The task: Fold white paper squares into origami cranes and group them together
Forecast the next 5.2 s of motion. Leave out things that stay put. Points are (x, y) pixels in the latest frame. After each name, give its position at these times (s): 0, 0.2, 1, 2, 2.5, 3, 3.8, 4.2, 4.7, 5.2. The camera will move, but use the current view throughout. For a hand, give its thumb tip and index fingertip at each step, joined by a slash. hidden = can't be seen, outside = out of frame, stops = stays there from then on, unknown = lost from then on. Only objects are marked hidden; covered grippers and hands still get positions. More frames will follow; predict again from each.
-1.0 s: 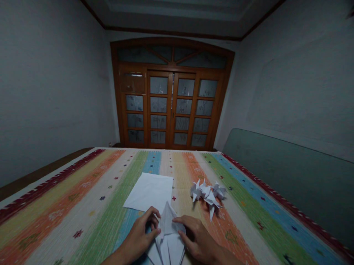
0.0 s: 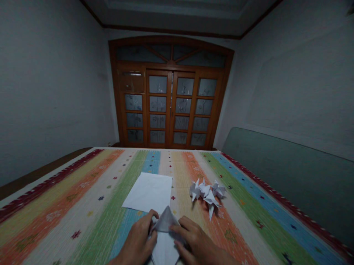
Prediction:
partly folded white origami paper: (166, 237) (167, 237) (169, 237) (171, 241) (169, 241) (169, 243) (170, 243) stops
left hand: (154, 233)/(160, 225) (155, 234)/(161, 223) (161, 233)/(164, 221) (161, 234)/(162, 237) (162, 232)/(163, 231) (163, 231)/(165, 234) (169, 245)/(173, 228) (166, 241)/(173, 240) (164, 240)/(170, 244) (170, 256)/(173, 252)
right hand: (178, 246)/(168, 232) (178, 247)/(167, 229) (182, 235)/(170, 221) (184, 232)/(174, 212) (183, 233)/(177, 217) (179, 235)/(171, 222) (178, 237)/(174, 238) (175, 239)/(175, 244) (177, 240)/(176, 246) (180, 239)/(171, 238)

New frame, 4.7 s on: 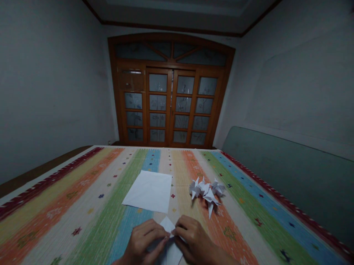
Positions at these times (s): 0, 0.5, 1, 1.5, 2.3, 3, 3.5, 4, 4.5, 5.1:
partly folded white origami paper: (171, 241) (171, 240) (168, 240) (167, 239) (168, 237) (168, 219) (168, 213) (167, 215) (165, 221) (167, 231)
left hand: (164, 237)/(170, 241) (169, 253)/(173, 249) (155, 242)/(165, 248) (157, 232)/(166, 231) (159, 232)/(164, 227) (164, 229)/(158, 199) (162, 221)/(160, 204) (155, 218)/(158, 218) (156, 233)/(168, 232) (158, 258)/(169, 241)
right hand: (177, 237)/(175, 243) (179, 236)/(171, 236) (182, 240)/(171, 239) (177, 238)/(171, 239) (181, 236)/(171, 219) (178, 222)/(177, 203) (180, 217)/(181, 207) (182, 217)/(179, 215) (185, 222)/(178, 215) (175, 239)/(170, 227)

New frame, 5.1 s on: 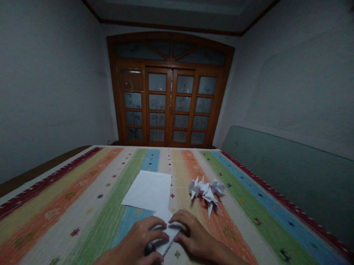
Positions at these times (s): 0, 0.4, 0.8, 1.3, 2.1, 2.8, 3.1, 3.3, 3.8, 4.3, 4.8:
partly folded white origami paper: (166, 231) (165, 232) (165, 234) (167, 232) (173, 232) (167, 233) (166, 235) (166, 236) (166, 238) (165, 236) (166, 238)
left hand: (157, 259)/(168, 241) (160, 259)/(170, 230) (154, 234)/(165, 221) (158, 221)/(164, 215) (161, 230)/(166, 213) (157, 230)/(164, 211) (157, 231)/(164, 215) (158, 229)/(168, 218) (156, 240)/(172, 238) (158, 238)/(175, 230) (159, 233)/(165, 241)
right hand: (175, 239)/(169, 228) (178, 230)/(172, 232) (180, 228)/(176, 229) (178, 224)/(174, 216) (180, 221)/(175, 213) (180, 220)/(174, 212) (175, 233)/(172, 219) (176, 234)/(170, 222) (175, 235)/(169, 221) (174, 235)/(169, 227) (168, 241)/(167, 224)

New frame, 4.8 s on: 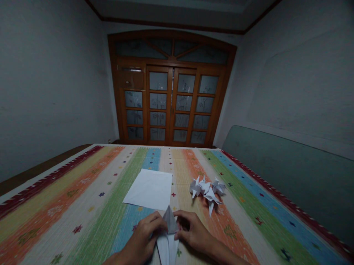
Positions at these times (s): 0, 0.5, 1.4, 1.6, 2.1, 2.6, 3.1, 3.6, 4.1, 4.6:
left hand: (161, 230)/(166, 238) (158, 237)/(166, 228) (155, 242)/(168, 244) (158, 242)/(169, 240) (157, 233)/(167, 224) (158, 230)/(167, 229) (158, 235)/(161, 238) (158, 235)/(162, 239) (156, 238)/(160, 225) (163, 224)/(163, 224)
right hand: (169, 239)/(169, 222) (178, 234)/(172, 236) (180, 242)/(171, 241) (179, 236)/(171, 238) (178, 239)/(171, 234) (177, 232)/(171, 234) (178, 232)/(173, 223) (176, 232)/(173, 226) (178, 234)/(173, 226) (176, 224)/(172, 218)

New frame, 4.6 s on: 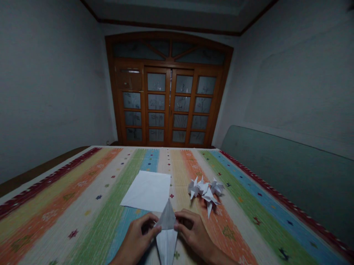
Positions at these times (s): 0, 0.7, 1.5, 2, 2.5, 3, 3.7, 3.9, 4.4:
left hand: (161, 226)/(161, 226) (151, 229)/(158, 236) (155, 229)/(159, 218) (153, 230)/(160, 215) (153, 230)/(157, 228) (150, 234)/(160, 236) (156, 233)/(157, 223) (156, 232)/(157, 222) (156, 230)/(159, 218)
right hand: (175, 226)/(171, 220) (183, 231)/(175, 234) (177, 241)/(169, 243) (175, 230)/(170, 218) (179, 231)/(170, 232) (180, 237)/(169, 237) (176, 234)/(173, 233) stops

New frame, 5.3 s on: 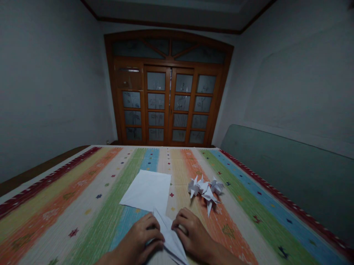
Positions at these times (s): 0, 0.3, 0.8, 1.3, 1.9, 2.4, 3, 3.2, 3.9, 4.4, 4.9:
partly folded white origami paper: (169, 236) (168, 232) (167, 231) (166, 233) (167, 229) stops
left hand: (163, 241)/(166, 246) (161, 232)/(164, 238) (159, 229)/(163, 229) (158, 237)/(165, 232) (158, 227)/(164, 232) (155, 226)/(161, 223) (154, 223)/(157, 226) (154, 222)/(159, 227) (157, 222)/(164, 226) (154, 220)/(163, 217) (155, 223)/(163, 225)
right hand: (177, 229)/(171, 232) (179, 218)/(173, 226) (174, 230)/(172, 234) (171, 242)/(170, 241) (171, 237)/(171, 235) (173, 231)/(172, 232) (176, 230)/(173, 231) (176, 233)/(169, 227) (175, 234)/(165, 228) (175, 234)/(168, 211) (175, 223)/(169, 221)

